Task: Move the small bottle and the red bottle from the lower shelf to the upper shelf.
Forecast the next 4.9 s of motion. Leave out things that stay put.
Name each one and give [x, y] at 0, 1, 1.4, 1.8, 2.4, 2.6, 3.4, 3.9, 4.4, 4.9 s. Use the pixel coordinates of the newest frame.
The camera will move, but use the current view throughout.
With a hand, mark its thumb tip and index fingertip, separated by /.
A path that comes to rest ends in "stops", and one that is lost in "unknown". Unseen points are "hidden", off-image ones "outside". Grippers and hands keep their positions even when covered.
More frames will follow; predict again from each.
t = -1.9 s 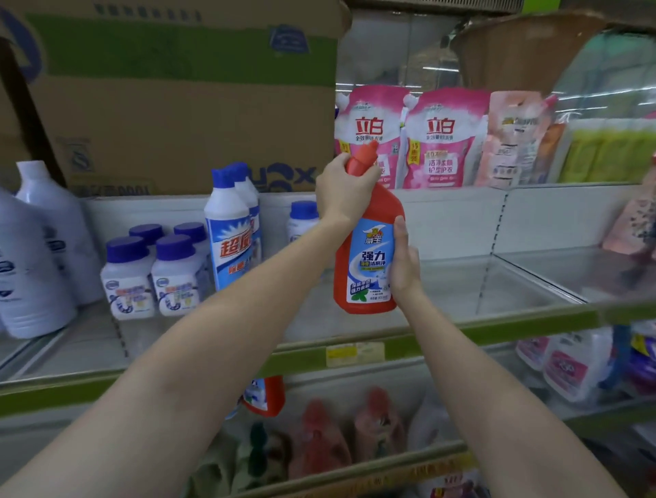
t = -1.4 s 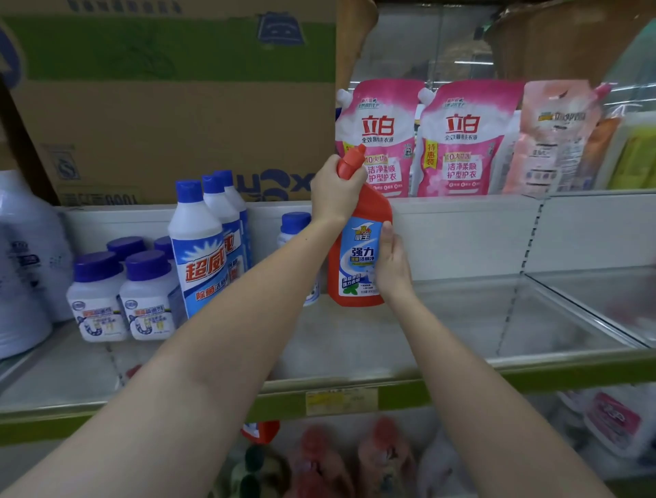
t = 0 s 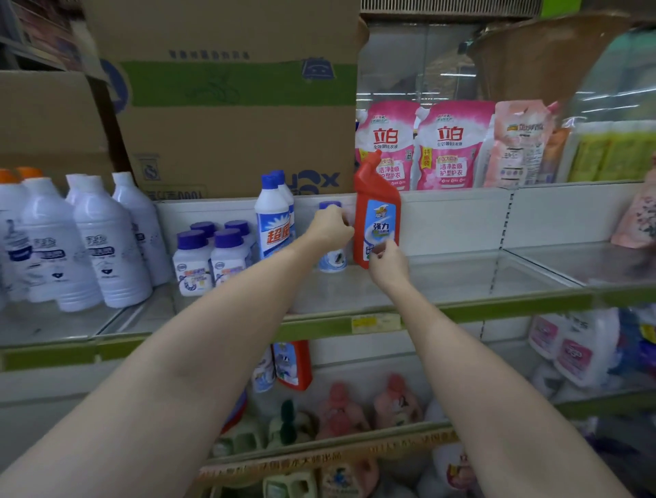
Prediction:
red toilet cleaner bottle: [238, 409] [238, 409] [238, 409] [238, 409] [230, 383] [231, 382] [202, 408] outside outside outside
left hand: [343, 230]/[346, 236] [151, 452]/[153, 464] [142, 449]/[147, 454] [185, 413]/[186, 411] [195, 420]/[212, 406] [202, 424]/[212, 415] [191, 414]/[189, 415] outside outside outside
right hand: [375, 254]/[375, 251] [213, 443]/[215, 440] [203, 439]/[202, 438] [219, 412]/[221, 410] [218, 432]/[239, 389] [205, 427]/[241, 385] [194, 443]/[196, 425] outside outside outside

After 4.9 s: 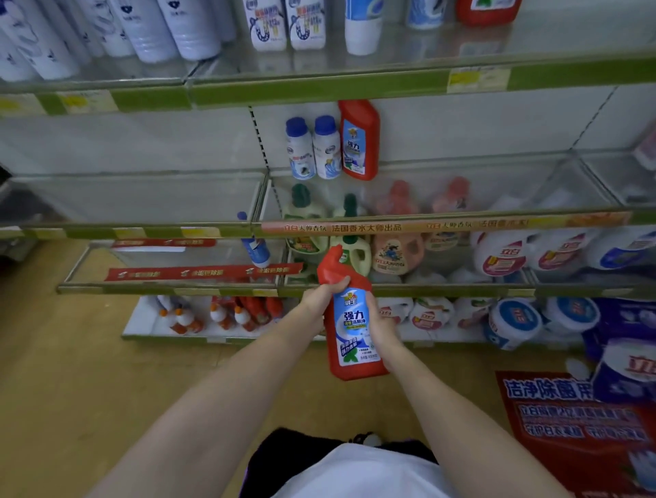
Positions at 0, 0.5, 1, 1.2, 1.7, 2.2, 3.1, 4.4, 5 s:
red toilet cleaner bottle: [352, 320] [350, 318] [375, 265] [403, 200] outside outside outside stops
left hand: [356, 283]/[349, 293] [352, 280]/[347, 290] [383, 236]/[368, 229] [419, 168]/[397, 158] outside outside outside outside [417, 73]/[406, 93]
right hand: [364, 291]/[352, 326] [364, 290]/[353, 326] [395, 245]/[374, 266] [436, 179]/[405, 207] outside outside outside outside [459, 80]/[457, 87]

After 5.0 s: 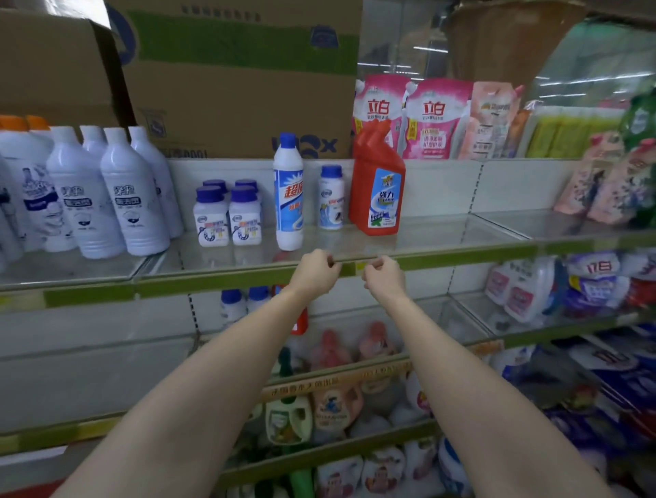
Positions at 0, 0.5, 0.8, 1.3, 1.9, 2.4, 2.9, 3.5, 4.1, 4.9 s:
red toilet cleaner bottle: [299, 318] [299, 318] [299, 318] [299, 318] [296, 305] [291, 319] [275, 337] [288, 421] [296, 446] [292, 462]
left hand: [336, 266]/[330, 278] [269, 335]/[266, 343] [264, 335]/[262, 338] [276, 325]/[275, 324] [279, 333]/[276, 327] [285, 345]/[271, 336] [274, 362]/[262, 339] [301, 363]/[286, 364] [297, 364]/[276, 365] [291, 371]/[274, 375]
right hand: [366, 269]/[365, 273] [310, 333]/[309, 334] [300, 333]/[301, 333] [302, 323]/[308, 314] [288, 312]/[304, 304] [294, 341]/[302, 320] [284, 364]/[297, 338] [301, 457]/[321, 414] [299, 417]/[301, 440] [286, 442]/[303, 439]

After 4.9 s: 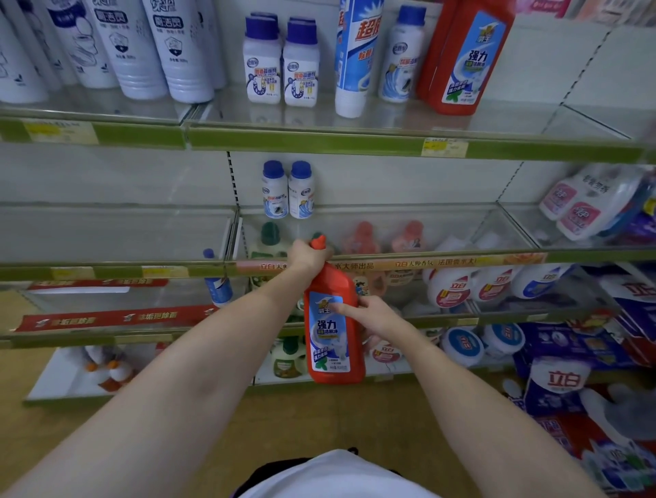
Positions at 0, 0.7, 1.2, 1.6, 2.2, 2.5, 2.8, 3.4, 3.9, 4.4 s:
red toilet cleaner bottle: [333, 320] [348, 242] [431, 101] [503, 40] [498, 54] [502, 54] [502, 51] [438, 96] stops
left hand: [334, 248]/[317, 250] [388, 159]/[359, 172] outside outside outside outside outside [427, 124]/[417, 125] [301, 250]/[299, 250] [282, 234]/[281, 231]
right hand: [330, 304]/[342, 306] [350, 247]/[357, 236] [454, 85]/[439, 112] [535, 12]/[495, 56] [536, 27]/[490, 59] [544, 28]/[507, 66] [529, 49]/[503, 82] [446, 152]/[452, 155] [336, 254]/[340, 256] [314, 235]/[317, 235]

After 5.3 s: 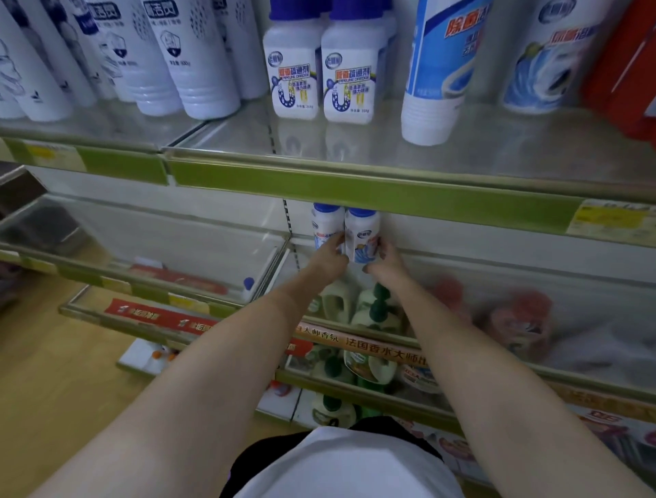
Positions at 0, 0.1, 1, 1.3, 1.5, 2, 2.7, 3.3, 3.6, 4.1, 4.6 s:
small white bottle with blue cap: [362, 235] [362, 236] [348, 258] [341, 267] [329, 275] [297, 289] [247, 350] [245, 345] [259, 336] [397, 246] [555, 80]
left hand: [342, 260]/[347, 237] [351, 256]/[351, 237] [344, 288]/[337, 256] [329, 294]/[329, 264] [317, 299]/[317, 270] [282, 277]/[280, 258] [222, 317]/[224, 323] [209, 306]/[219, 325] [217, 313]/[226, 301] [326, 248]/[339, 194] outside
right hand: [364, 270]/[372, 247] [373, 260]/[375, 247] [338, 296]/[359, 265] [329, 303]/[353, 277] [314, 306]/[338, 283] [263, 328]/[288, 309] [189, 393]/[230, 374] [177, 386]/[215, 366] [172, 384]/[225, 350] [273, 302]/[339, 273] [442, 112]/[530, 63]

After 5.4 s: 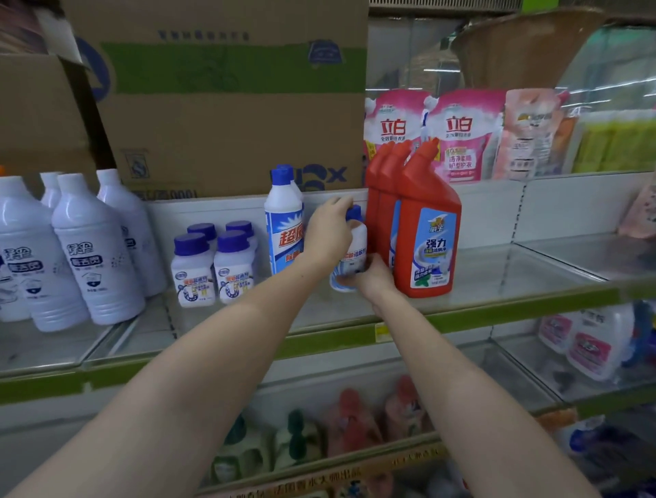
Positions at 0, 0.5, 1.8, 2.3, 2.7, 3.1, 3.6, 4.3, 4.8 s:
small white bottle with blue cap: [350, 251] [357, 245] [338, 265] stops
small white bottle with blue cap: [217, 381] [217, 381] [217, 381] [227, 379] [228, 379] [222, 393] [215, 415] outside outside
left hand: [351, 221]/[348, 212] [342, 238]/[348, 212] [188, 446]/[193, 427] [219, 368]/[209, 352] [236, 358]/[226, 347] [230, 373]/[220, 357] [224, 400]/[215, 381] [169, 471]/[156, 457] outside
right hand: [332, 277]/[356, 262] [344, 277]/[366, 269] [224, 453]/[234, 432] [226, 423]/[240, 398] [231, 416]/[242, 389] [219, 434]/[237, 405] [201, 452]/[235, 429] outside outside

